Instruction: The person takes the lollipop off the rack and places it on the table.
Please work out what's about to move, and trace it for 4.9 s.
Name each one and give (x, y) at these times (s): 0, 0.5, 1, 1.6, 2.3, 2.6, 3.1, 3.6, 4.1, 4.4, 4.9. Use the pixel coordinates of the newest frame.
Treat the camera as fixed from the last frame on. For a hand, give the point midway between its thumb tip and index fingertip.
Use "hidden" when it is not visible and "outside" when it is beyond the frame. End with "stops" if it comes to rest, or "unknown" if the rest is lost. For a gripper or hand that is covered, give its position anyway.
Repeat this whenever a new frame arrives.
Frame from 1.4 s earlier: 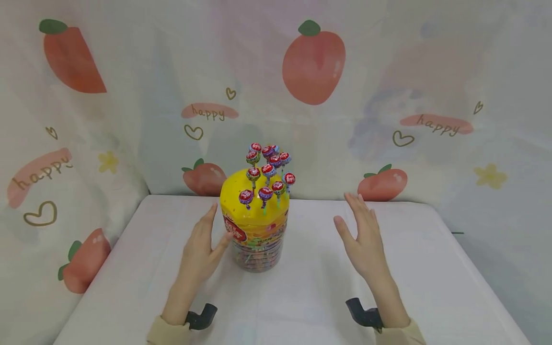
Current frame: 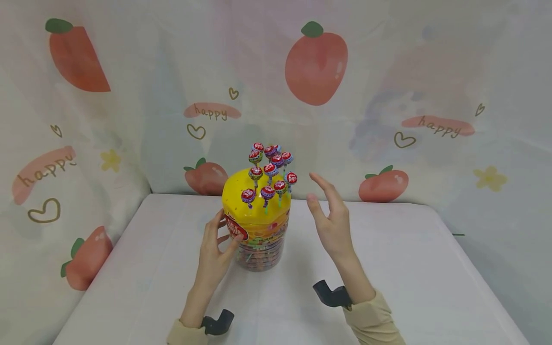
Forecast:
blue-wrapped lollipop: (292, 178) (292, 178) (292, 178) (291, 178) (292, 178) (295, 175) (303, 177) (308, 189) (311, 198) (312, 203) (310, 214)
right hand: (319, 184) (313, 182) (304, 181) (301, 180) (302, 179) (305, 176) (313, 179) (318, 189) (321, 199) (322, 205) (321, 214)

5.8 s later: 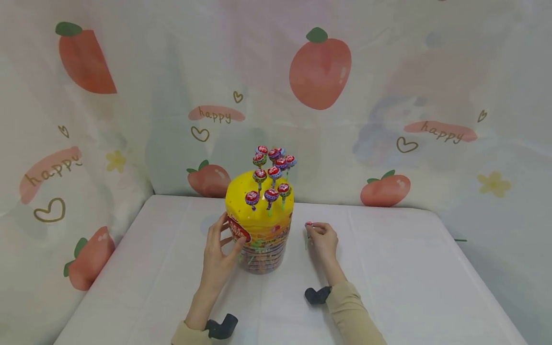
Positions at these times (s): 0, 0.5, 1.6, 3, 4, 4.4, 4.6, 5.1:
right hand: (320, 225) (320, 227) (323, 225) (322, 199) (302, 194) (297, 192) stops

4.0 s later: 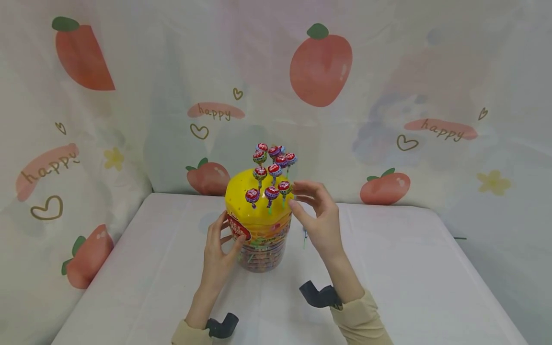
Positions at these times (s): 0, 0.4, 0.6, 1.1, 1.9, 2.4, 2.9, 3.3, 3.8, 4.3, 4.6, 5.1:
green-wrapped lollipop: (285, 187) (285, 187) (285, 187) (286, 186) (293, 183) (302, 191) (309, 199) (312, 205) (315, 212) (317, 220) (317, 223) (317, 226)
right hand: (302, 192) (298, 190) (296, 189) (296, 188) (304, 185) (312, 192) (318, 200) (321, 206) (324, 212) (327, 218) (327, 221) (328, 224)

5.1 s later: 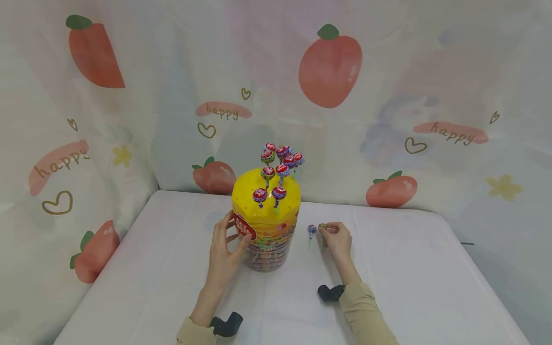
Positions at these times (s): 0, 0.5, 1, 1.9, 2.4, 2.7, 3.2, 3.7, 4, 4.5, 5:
right hand: (333, 226) (332, 227) (333, 228) (333, 228) (335, 225) (333, 218) (328, 208) (320, 201) (316, 200) (304, 199) (295, 198)

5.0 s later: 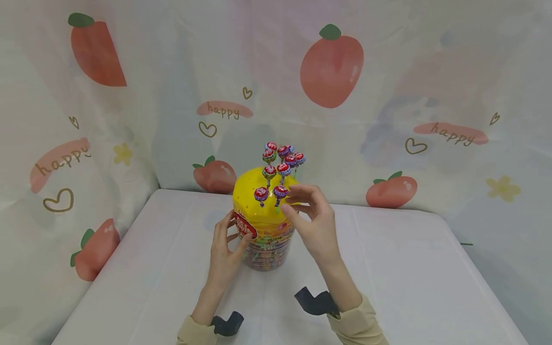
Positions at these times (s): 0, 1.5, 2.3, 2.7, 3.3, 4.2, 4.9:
purple-wrapped lollipop: (280, 192) (281, 191) (286, 189) (292, 187) (310, 194) (322, 215) (328, 223)
right hand: (296, 197) (291, 192) (297, 189) (302, 188) (319, 195) (332, 215) (339, 223)

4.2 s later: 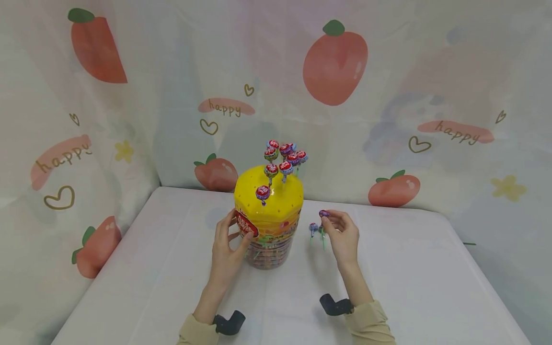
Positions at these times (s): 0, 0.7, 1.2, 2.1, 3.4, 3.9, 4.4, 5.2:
purple-wrapped lollipop: (324, 214) (330, 222) (332, 225) (333, 228) stops
right hand: (334, 214) (341, 222) (343, 226) (345, 228) (346, 228) (344, 221) (341, 206) (320, 194)

